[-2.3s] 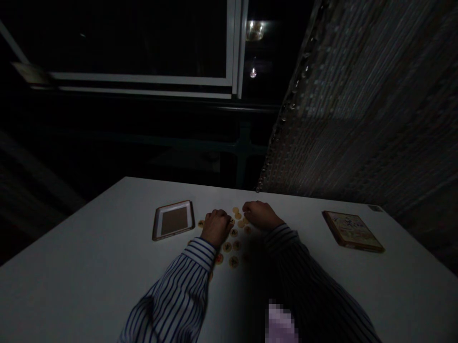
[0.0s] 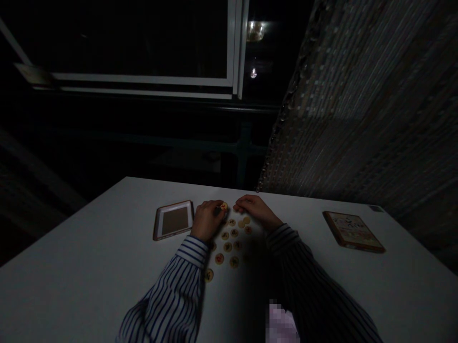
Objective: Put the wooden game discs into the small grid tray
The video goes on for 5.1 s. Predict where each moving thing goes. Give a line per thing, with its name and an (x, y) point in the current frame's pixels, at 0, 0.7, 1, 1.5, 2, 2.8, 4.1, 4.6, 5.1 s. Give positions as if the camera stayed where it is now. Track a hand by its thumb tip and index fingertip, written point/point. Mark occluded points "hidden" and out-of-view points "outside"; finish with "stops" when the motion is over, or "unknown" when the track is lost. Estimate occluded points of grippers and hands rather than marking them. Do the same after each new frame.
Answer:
wooden disc with dark character: (236, 208) (236, 210) (238, 210) (238, 211) (238, 209) (234, 203) (221, 202) (223, 204) (237, 206)
round wooden game disc: (224, 206) (221, 216) stops
left hand: (225, 209)/(225, 203) (222, 217)/(221, 218) (222, 217)/(222, 219) (215, 212)/(219, 208) (195, 199)/(199, 193) (221, 206)/(221, 196) (221, 204)/(220, 199) (222, 206)/(223, 201) (213, 204)/(213, 200)
right hand: (238, 202)/(236, 205) (239, 213)/(235, 212) (238, 214)/(239, 215) (240, 213)/(240, 215) (237, 209)/(236, 207) (236, 203)/(233, 202) (224, 208)/(219, 199) (226, 210)/(221, 203) (237, 210)/(236, 206)

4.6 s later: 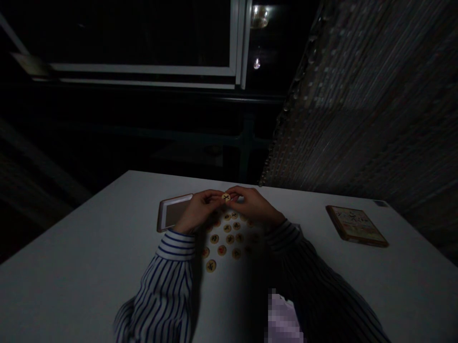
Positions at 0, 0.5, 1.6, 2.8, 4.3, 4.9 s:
wooden disc with dark character: (226, 197) (239, 200) (239, 206) stops
wooden disc with red character: hidden hidden (250, 214) (242, 204) (233, 201) (252, 206)
left hand: (225, 200)/(226, 195) (215, 198)/(215, 194) (219, 201)/(220, 197) (238, 209)/(240, 202) (229, 198)/(231, 199) (216, 200)/(215, 195)
right hand: (229, 203)/(223, 196) (240, 203)/(239, 200) (252, 215)/(246, 211) (244, 202)/(239, 203) (234, 206)/(230, 198) (251, 207)/(253, 206)

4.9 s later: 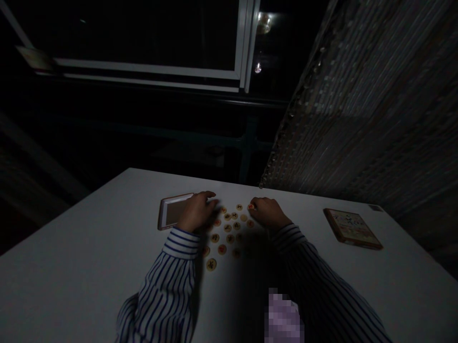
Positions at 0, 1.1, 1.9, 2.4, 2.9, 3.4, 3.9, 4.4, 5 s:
wooden disc with red character: (243, 218) (242, 217) (236, 206) (234, 203) (237, 205) (252, 215) (277, 235) (282, 245) (278, 242)
left hand: (217, 200)/(216, 195) (218, 201)/(217, 196) (238, 209)/(237, 207) (236, 207)/(235, 207) (237, 208)/(236, 207) (258, 219)/(255, 218) (282, 238)/(280, 234) (287, 247)/(285, 242) (279, 240)/(282, 236)
right hand: (251, 207)/(253, 206) (243, 219)/(241, 216) (239, 205)/(237, 205) (240, 203)/(236, 204) (265, 208)/(260, 208) (300, 222)/(291, 220) (304, 236)/(296, 234) (300, 244)/(292, 240) (281, 248)/(274, 239)

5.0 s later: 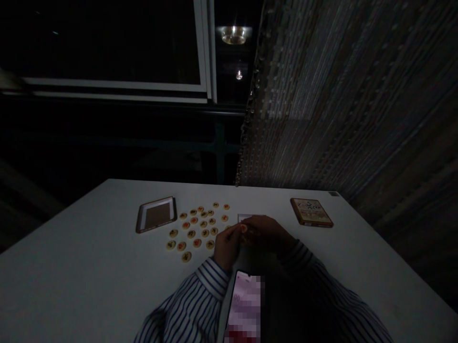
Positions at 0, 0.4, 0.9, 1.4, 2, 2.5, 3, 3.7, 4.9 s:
wooden disc with red character: (243, 229) (243, 225) (254, 220) (261, 217) (264, 219) (263, 220) (264, 222) (263, 225) (263, 227)
left hand: (242, 227)/(247, 223) (240, 226)/(243, 223) (245, 235)/(246, 230) (249, 242)/(247, 230) stops
right hand: (245, 233)/(241, 227) (243, 231)/(242, 226) (256, 224)/(254, 220) (264, 221)/(260, 215) (265, 224)/(263, 219) (266, 224)/(263, 220) (265, 225)/(262, 222) (266, 228)/(263, 224) (266, 229)/(263, 227)

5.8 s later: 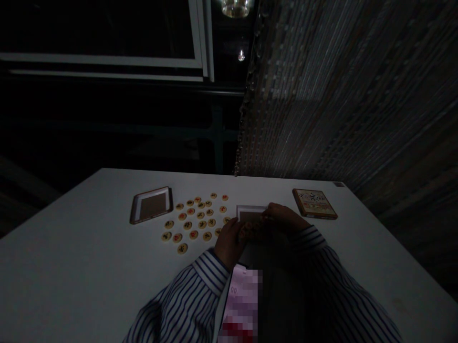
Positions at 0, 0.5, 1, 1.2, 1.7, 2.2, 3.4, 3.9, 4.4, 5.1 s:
left hand: (246, 237)/(244, 223) (245, 237)/(244, 222) (246, 236)/(244, 223) (247, 237)/(244, 223) (245, 231)/(245, 223) (209, 226)/(209, 220) (195, 239)/(191, 230) (194, 237)/(192, 231) (191, 233)/(189, 224) (199, 232)/(196, 222)
right hand: (266, 221)/(263, 218) (265, 220)/(263, 218) (269, 215)/(265, 212) (269, 214)/(265, 212) (267, 214)/(264, 212) (256, 212)/(253, 210) (204, 237)/(206, 236) (205, 237)/(206, 237) (205, 237)/(206, 236) (219, 227)/(216, 223)

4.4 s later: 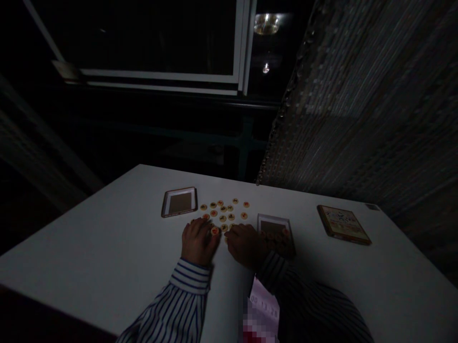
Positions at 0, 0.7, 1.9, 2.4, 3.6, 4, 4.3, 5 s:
wooden disc with red character: (215, 231) (224, 230) (261, 227) (264, 232) stops
left hand: (215, 234)/(213, 225) (225, 234)/(222, 225) (261, 230)/(259, 223) (264, 236)/(262, 229) (263, 233)/(260, 229) stops
right hand: (229, 240)/(229, 240) (244, 233)/(240, 229) (273, 226)/(269, 224) (266, 233)/(264, 231) (267, 233)/(264, 230) (265, 233)/(263, 230) (266, 233)/(265, 231) (264, 237)/(261, 235)

